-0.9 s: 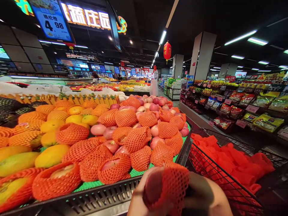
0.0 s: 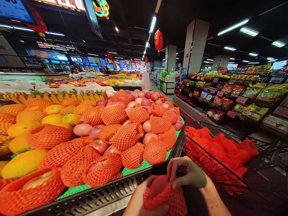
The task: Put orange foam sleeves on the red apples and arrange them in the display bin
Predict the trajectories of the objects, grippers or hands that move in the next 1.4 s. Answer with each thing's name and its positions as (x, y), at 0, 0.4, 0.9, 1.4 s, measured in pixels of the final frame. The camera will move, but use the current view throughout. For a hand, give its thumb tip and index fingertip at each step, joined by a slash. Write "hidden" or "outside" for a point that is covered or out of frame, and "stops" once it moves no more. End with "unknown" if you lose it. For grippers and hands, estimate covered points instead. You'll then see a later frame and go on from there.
red apple: (161, 192) (164, 194) (165, 176) (166, 181)
orange foam net sleeve: (167, 199) (166, 193) (168, 174) (167, 180)
left hand: (163, 209)/(165, 181) (166, 204)/(166, 183) (158, 189)/(161, 179) (149, 184)/(144, 170)
right hand: (172, 195)/(170, 183) (171, 174)/(164, 168) (165, 197)/(167, 157) (169, 193)/(168, 153)

